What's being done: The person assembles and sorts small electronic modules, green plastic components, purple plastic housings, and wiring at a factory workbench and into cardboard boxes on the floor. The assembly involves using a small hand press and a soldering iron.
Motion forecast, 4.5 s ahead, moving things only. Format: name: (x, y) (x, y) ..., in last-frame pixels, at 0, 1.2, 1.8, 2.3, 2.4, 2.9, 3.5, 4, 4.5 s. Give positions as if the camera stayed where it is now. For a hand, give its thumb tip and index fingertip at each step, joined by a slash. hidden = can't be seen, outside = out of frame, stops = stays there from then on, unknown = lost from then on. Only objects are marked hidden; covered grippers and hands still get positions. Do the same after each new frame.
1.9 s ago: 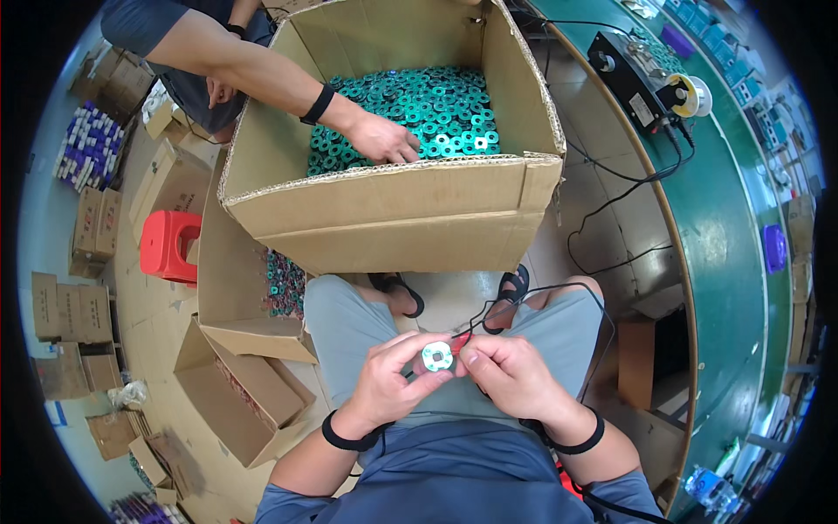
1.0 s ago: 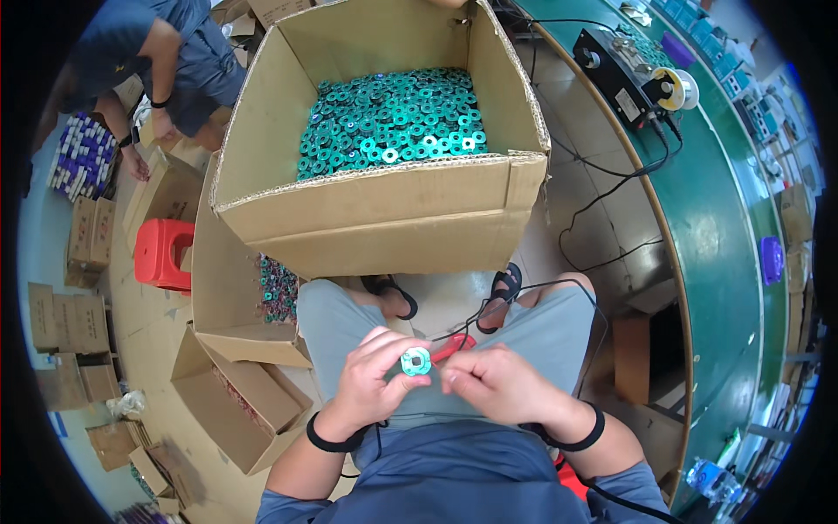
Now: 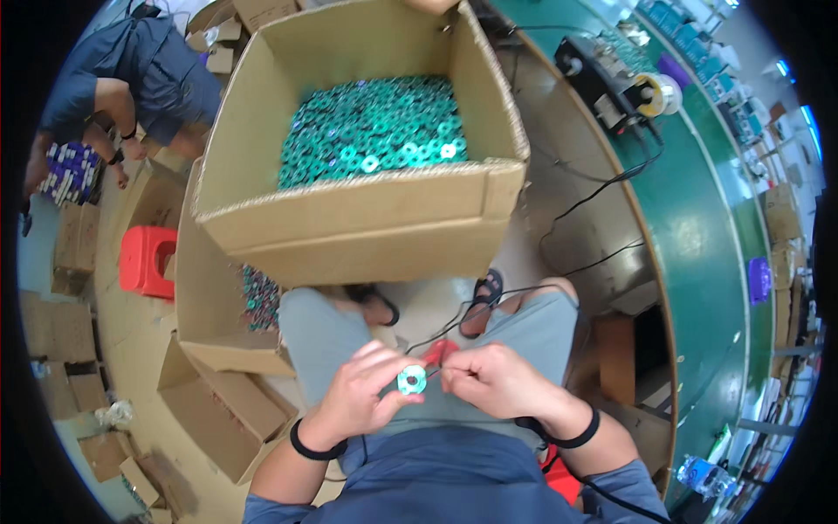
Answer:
green plastic coil spool: (411, 380) (427, 393) (425, 387) (427, 384) (441, 390) (441, 393) (440, 391) (276, 349) (199, 250)
left hand: (423, 400)/(418, 368) (426, 405)/(434, 387) (432, 404)/(435, 380) (443, 402)/(440, 373) (446, 403)/(445, 373) (447, 410)/(448, 380) (446, 407)/(444, 375) (282, 357)/(278, 334) (194, 247)/(206, 227)
right hand: (441, 398)/(442, 404) (444, 412)/(450, 411) (449, 389)/(454, 391) (470, 397)/(476, 400) (475, 388)/(480, 394) (467, 405)/(476, 410) (478, 398)/(485, 404) (475, 373)/(476, 381) (440, 380)/(443, 383)

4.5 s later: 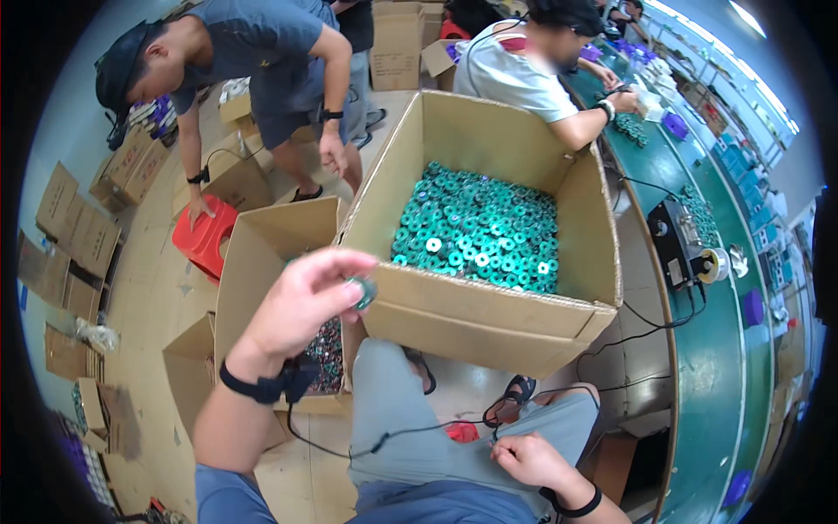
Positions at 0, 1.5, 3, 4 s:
left hand: (362, 287)/(374, 272) (524, 415)/(527, 393) (334, 363)/(329, 358) (294, 334)/(295, 307)
right hand: (499, 453)/(498, 455) (520, 449)/(513, 449) (637, 401)/(646, 382) (763, 338)/(775, 324)

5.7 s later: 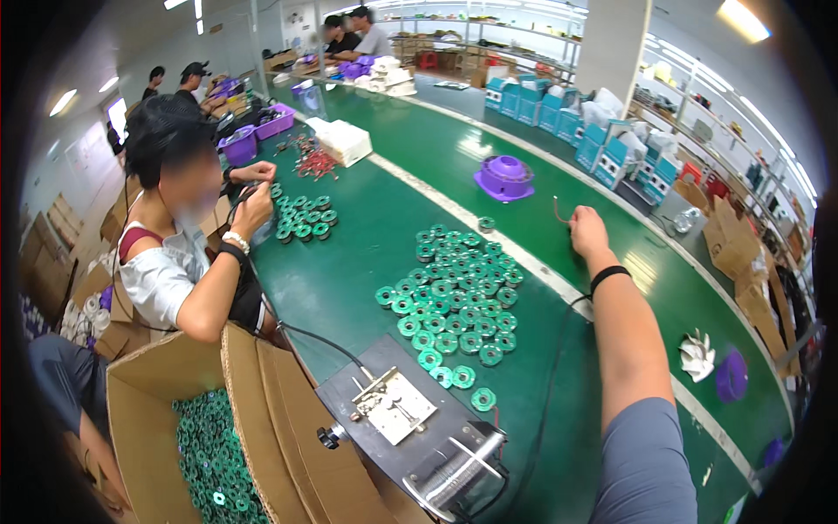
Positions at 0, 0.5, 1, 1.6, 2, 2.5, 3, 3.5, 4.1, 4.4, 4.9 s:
short red lead wire: (558, 211) (414, 221) (443, 216) (415, 183) (401, 186) (399, 190) (405, 195) (423, 189) outside hidden hidden
right hand: (571, 222)/(574, 220) (442, 224)/(445, 220) (468, 227)/(473, 222) (431, 195)/(443, 197) (428, 196)/(433, 197) (432, 199)/(432, 198) (433, 205)/(437, 200) (459, 202)/(462, 199) unknown

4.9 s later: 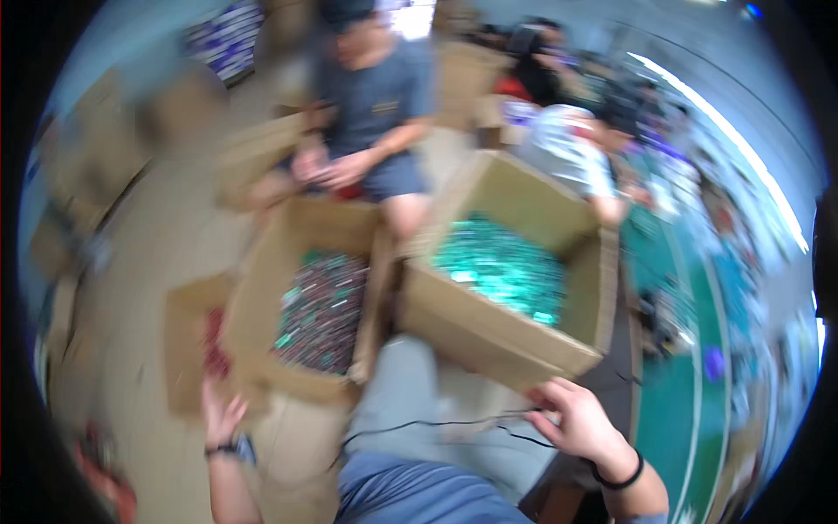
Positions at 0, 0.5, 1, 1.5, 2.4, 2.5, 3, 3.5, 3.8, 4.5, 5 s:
green plastic coil spool: hidden hidden hidden hidden hidden hidden hidden hidden (334, 312) (485, 394) (501, 417)
left hand: (205, 381)/(216, 381) (505, 332)/(511, 304) (530, 305)/(535, 282) (534, 305)/(539, 282) (308, 337)/(303, 328) (319, 345)/(313, 338) (344, 357)/(341, 357) (358, 327)/(360, 338) (354, 327)/(353, 344) (483, 423)/(485, 399) (493, 430)/(506, 410)
right hand: (532, 418)/(535, 399) (736, 335)/(738, 335) (669, 275)/(672, 275) (671, 272)/(675, 269) (590, 330)/(591, 310) (563, 308)/(565, 289) (544, 304)/(555, 293) (549, 313)/(565, 298) (490, 353)/(485, 346) (484, 406)/(472, 415) (510, 426)/(499, 434)

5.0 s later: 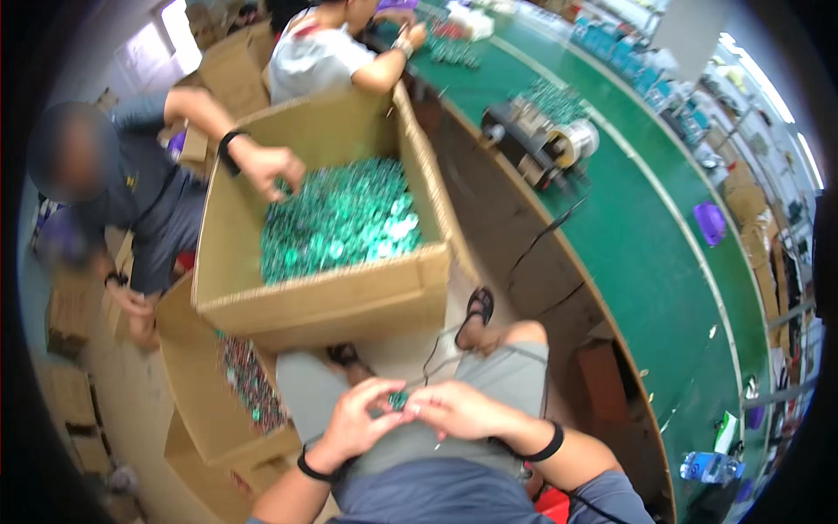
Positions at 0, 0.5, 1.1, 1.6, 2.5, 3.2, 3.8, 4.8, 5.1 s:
green plastic coil spool: (398, 401) (400, 417) (391, 413) (387, 420) (383, 418) (382, 424) (381, 428) (386, 429) (380, 423)
short red lead wire: hidden hidden (406, 414) (404, 422) (395, 428) (399, 426) (397, 428) (399, 419) (397, 430)
left hand: (404, 417)/(403, 388) (406, 434)/(406, 403) (399, 424)/(395, 400) (395, 430)/(392, 405) (396, 438)/(390, 410) stops
right hand: (411, 409)/(409, 422) (419, 415)/(424, 420) (414, 414)/(420, 424) (416, 420)/(416, 430) (406, 426)/(411, 436) (408, 431)/(412, 439) stops

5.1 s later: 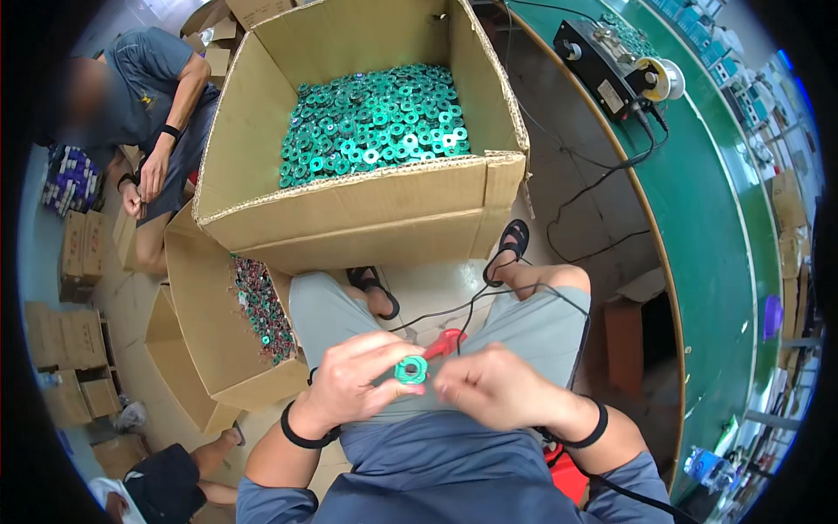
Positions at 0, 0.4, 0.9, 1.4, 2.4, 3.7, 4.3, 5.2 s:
green plastic coil spool: (411, 369) (406, 368) (418, 377) (304, 282) hidden hidden hidden hidden
left hand: (424, 394)/(423, 359) (422, 390)/(420, 356) (425, 394)/(424, 359) (330, 307)/(326, 246) (398, 102)/(398, 80) (180, 368)/(191, 368) (311, 372)/(306, 355) (314, 303)/(315, 306)
right hand: (442, 388)/(445, 395) (443, 387)/(450, 396) (444, 386)/(447, 393) (470, 372)/(471, 381) (492, 324)/(485, 333) (406, 319)/(395, 298) (371, 222)/(380, 171) (403, 195)/(408, 151)

